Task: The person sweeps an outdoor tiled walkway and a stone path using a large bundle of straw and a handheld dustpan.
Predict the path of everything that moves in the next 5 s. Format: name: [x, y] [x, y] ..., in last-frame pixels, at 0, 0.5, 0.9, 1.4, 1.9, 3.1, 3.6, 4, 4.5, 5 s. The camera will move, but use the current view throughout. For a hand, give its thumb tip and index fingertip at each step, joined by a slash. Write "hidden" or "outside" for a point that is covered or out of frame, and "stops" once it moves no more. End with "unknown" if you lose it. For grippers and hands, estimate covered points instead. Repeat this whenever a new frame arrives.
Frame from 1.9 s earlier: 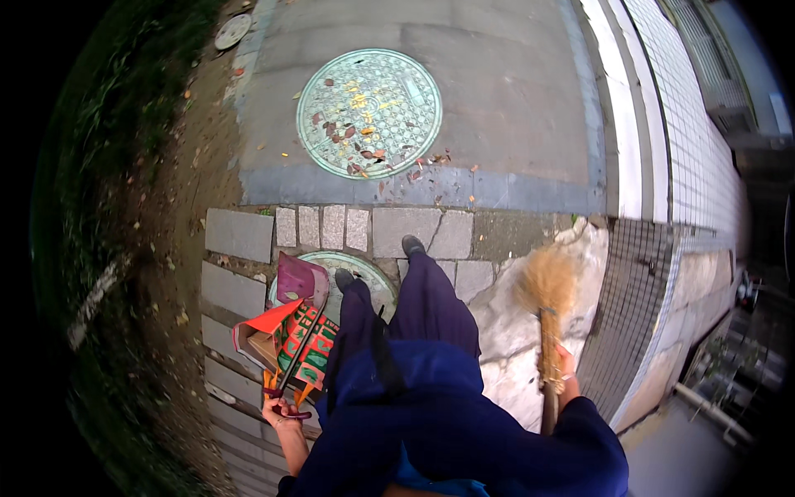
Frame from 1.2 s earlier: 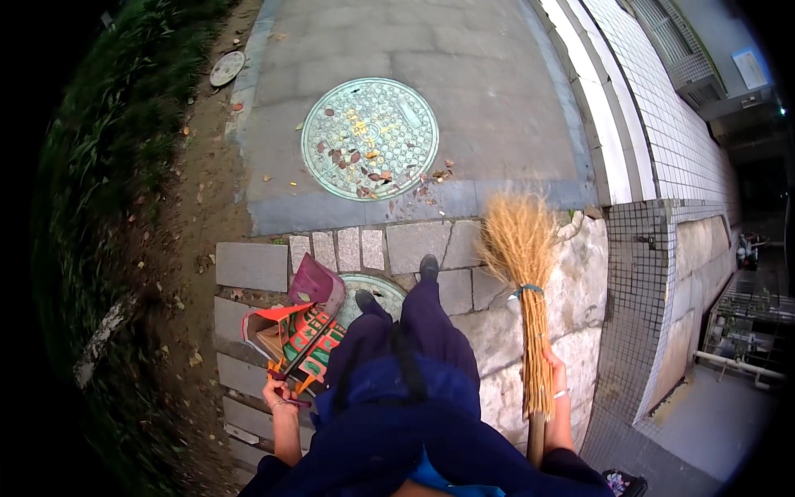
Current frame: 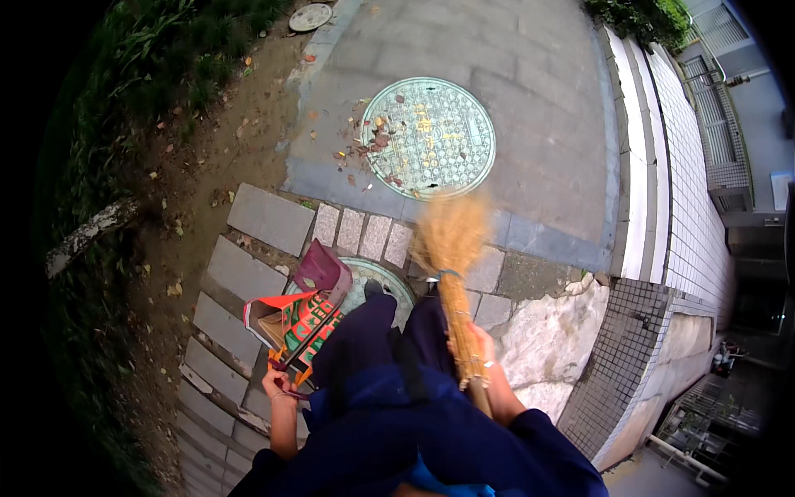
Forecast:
straw broom: [451, 281] [504, 246] [462, 200] [515, 135] [498, 58] outside outside outside outside [393, 0]
maroon long-handled dustpan: [322, 270] [320, 279] [334, 252] [367, 193] [387, 139] [384, 10] outside outside [434, 48] [460, 65]
orange and green patterned bag: [293, 327] [297, 330] [311, 311] [348, 263] [370, 187] [377, 28] [381, 6] [424, 7] [485, 53] [510, 65]
left hand: [279, 372]/[278, 374] [283, 363]/[282, 368] [297, 348]/[295, 347] [336, 306]/[332, 307] [365, 219]/[363, 221] [379, 33]/[376, 37] [405, 8]/[406, 9] [453, 7]/[453, 10] [522, 56]/[525, 56] [540, 64]/[542, 66]
right hand: [473, 323]/[454, 326] [529, 305]/[507, 305] [489, 244]/[473, 245] [535, 169]/[522, 169] [543, 91]/[528, 92] outside outside outside outside outside

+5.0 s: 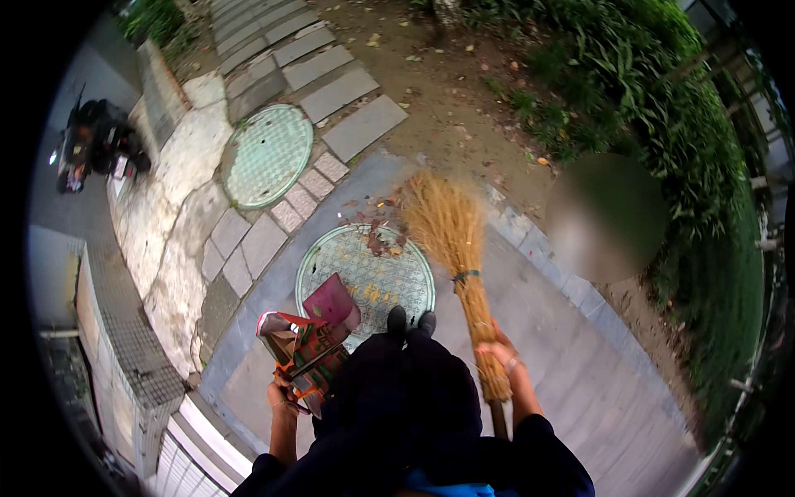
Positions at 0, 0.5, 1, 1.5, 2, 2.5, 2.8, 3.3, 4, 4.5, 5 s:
straw broom: [467, 280] [504, 305] [452, 269] [432, 261] [337, 279] [384, 261] [392, 294] [459, 267] [456, 254] [449, 246] [511, 275]
maroon long-handled dustpan: [330, 303] [336, 292] [309, 293] [287, 297] [310, 305] [307, 305] [309, 303] [335, 319] [353, 282] [342, 233] [366, 193]
orange and green patterned bag: [304, 353] [307, 352] [295, 340] [278, 350] [287, 356] [287, 354] [288, 354] [303, 364] [313, 331] [295, 286] [300, 196]
pile of dry leaves: [379, 235] [379, 235] [379, 235] [379, 235] [379, 235] [379, 235] [379, 235] [405, 189] [439, 182] [432, 176] [422, 168]
left hand: [286, 382]/[284, 383] [288, 384]/[285, 381] [283, 380]/[281, 382] [277, 385]/[276, 385] [280, 392]/[279, 392] [281, 393]/[282, 391] [283, 395]/[284, 398] [292, 398]/[290, 394] [297, 373]/[293, 368] [275, 301]/[276, 297] [294, 210]/[294, 203]
right hand: [479, 349]/[492, 317] [514, 353]/[500, 354] [478, 344]/[481, 314] [468, 336]/[477, 298] [379, 337]/[379, 305] [415, 309]/[411, 303] [448, 357]/[447, 326] [504, 319]/[498, 287] [483, 303]/[480, 282] [481, 338]/[483, 306] [499, 346]/[519, 321]

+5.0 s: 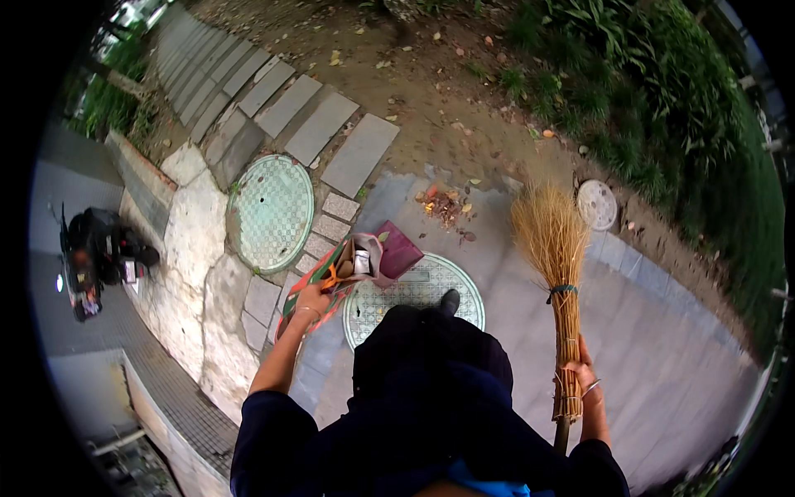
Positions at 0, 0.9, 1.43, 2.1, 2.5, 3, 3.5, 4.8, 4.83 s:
straw broom: [563, 294] [515, 321] [491, 282] [537, 303] [495, 227] [471, 278] [428, 293] [425, 419] [428, 416]
maroon long-handled dustpan: [396, 251] [416, 243] [432, 235] [405, 235] [390, 235] [365, 234] [344, 250] hidden hidden
orange and green patterned bag: [330, 277] [377, 213] [382, 216] [376, 223] [338, 226] [316, 230] [313, 235] [291, 346] [291, 348]
left hand: [331, 295]/[327, 284] [353, 218]/[354, 215] [355, 218]/[356, 214] [341, 228]/[342, 223] [318, 235]/[316, 230] [303, 242]/[303, 237] [307, 239]/[307, 236] [289, 361]/[288, 353] [289, 361]/[289, 353]
right hand: [566, 367]/[578, 335] [506, 436]/[533, 389] [503, 356]/[513, 320] [568, 406]/[580, 354] [506, 303]/[517, 267] [513, 379]/[522, 327] [466, 373]/[469, 328] outside/[477, 456] [470, 496]/[479, 452]

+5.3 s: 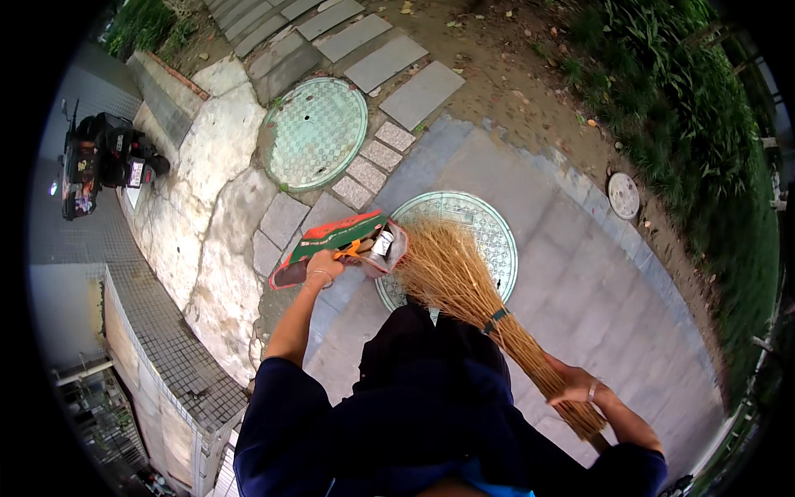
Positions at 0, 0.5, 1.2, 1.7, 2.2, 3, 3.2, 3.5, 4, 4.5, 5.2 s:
straw broom: [497, 321] [499, 308] [511, 260] [524, 270] [496, 205] [435, 40] [413, 11] outside outside outside outside
maroon long-handled dustpan: hidden [401, 227] [390, 265] [381, 265] [377, 250] [319, 113] [308, 80] [281, 28] outside outside outside
orange and green patterned bag: [343, 246] [350, 243] [337, 289] [337, 299] [345, 309] [301, 165] [289, 123] [277, 57] outside outside outside
pile of dry leaves: hidden hidden hidden [385, 278] [385, 265] [325, 117] [313, 84] [285, 30] outside outside outside
left hand: [337, 263]/[337, 256] [337, 268]/[336, 257] [328, 313]/[322, 302] [330, 323]/[326, 317] [335, 346]/[333, 339] [300, 189]/[299, 186] [287, 140]/[284, 140] [258, 70]/[255, 72] [260, 4]/[258, 6] outside outside
right hand: [550, 402]/[549, 352] [551, 382]/[546, 340] [557, 334]/[555, 291] [612, 336]/[588, 289] [564, 280]/[553, 240] [472, 71]/[464, 78] [445, 30]/[439, 40] outside outside outside outside

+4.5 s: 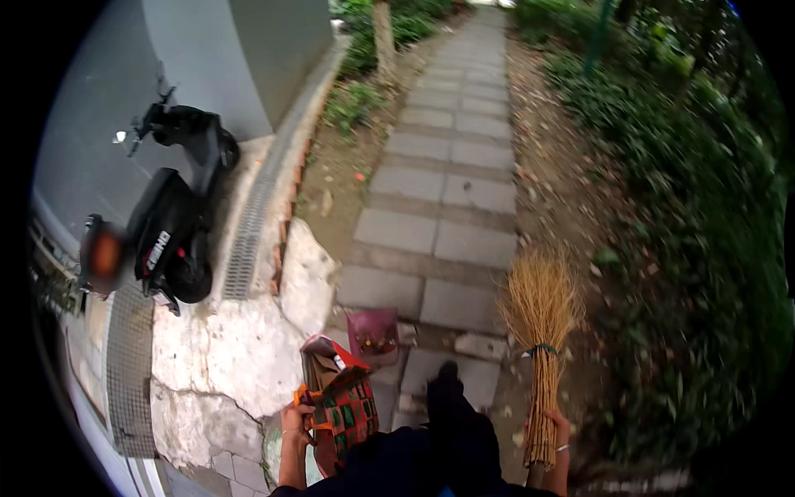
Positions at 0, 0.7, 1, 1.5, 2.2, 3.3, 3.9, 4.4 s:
straw broom: [543, 353] [515, 165] [558, 127] [508, 65] [460, 47] [527, 34] [461, 12] [494, 18]
maroon long-handled dustpan: [373, 335] [410, 141] [416, 103] [421, 61] [427, 44] [442, 18] [451, 15] [454, 8]
orange and green patterned bag: [338, 401] [384, 171] [393, 124] [407, 70] [416, 46] [435, 18] [442, 13] [448, 7]
pile of dry leaves: [375, 343] [411, 146] [416, 106] [422, 63] [428, 46] [443, 18] [451, 16] [454, 9]
left hand: [312, 409]/[308, 409] [364, 174]/[361, 173] [375, 124]/[371, 123] [396, 69]/[393, 68] [408, 46]/[406, 44] [429, 16]/[427, 15] [437, 10]/[435, 10] [443, 5]/[442, 5]
right hand: [551, 412]/[540, 406] [527, 187]/[527, 187] [563, 142]/[559, 149] [518, 72]/[515, 78] [467, 49]/[465, 54] [524, 34]/[523, 38] [467, 14]/[466, 17] [495, 17]/[495, 20]

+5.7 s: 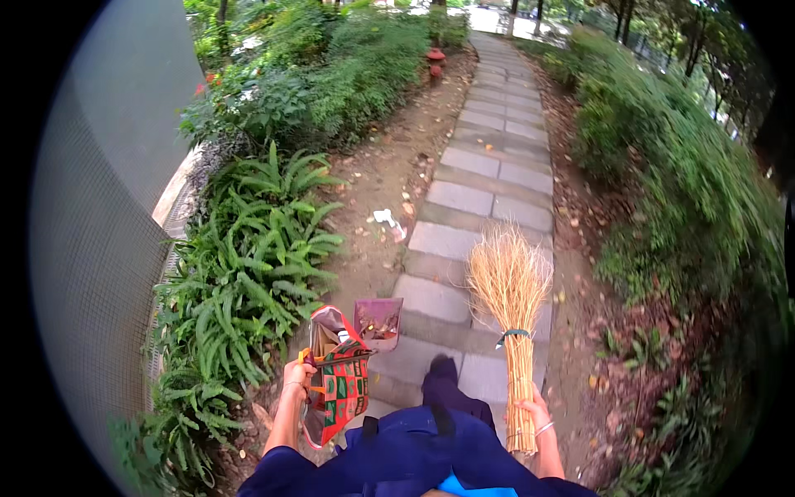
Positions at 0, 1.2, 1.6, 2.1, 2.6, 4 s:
straw broom: [517, 335] [414, 184] [442, 173] [460, 175] [520, 157] [467, 75]
maroon long-handled dustpan: [378, 322] [363, 207] [374, 198] [370, 187] [384, 180] [445, 104]
orange and green patterned bag: [335, 375] [343, 201] [342, 207] [337, 217] [364, 196] [429, 100]
pile of dry leaves: [378, 329] hidden hidden [371, 191] [386, 184] hidden
crumpled white paper scrap: [388, 221] hidden hidden [362, 230] [366, 223] [420, 138]
left hand: [313, 372]/[308, 370] [334, 205]/[331, 210] [327, 216]/[327, 217] [324, 217]/[325, 216] [345, 198]/[342, 198] [421, 96]/[420, 94]
right hand: [519, 409]/[522, 387] [449, 189]/[445, 186] [480, 169]/[478, 173] [481, 184]/[488, 194] [517, 167]/[512, 176] [479, 80]/[475, 87]

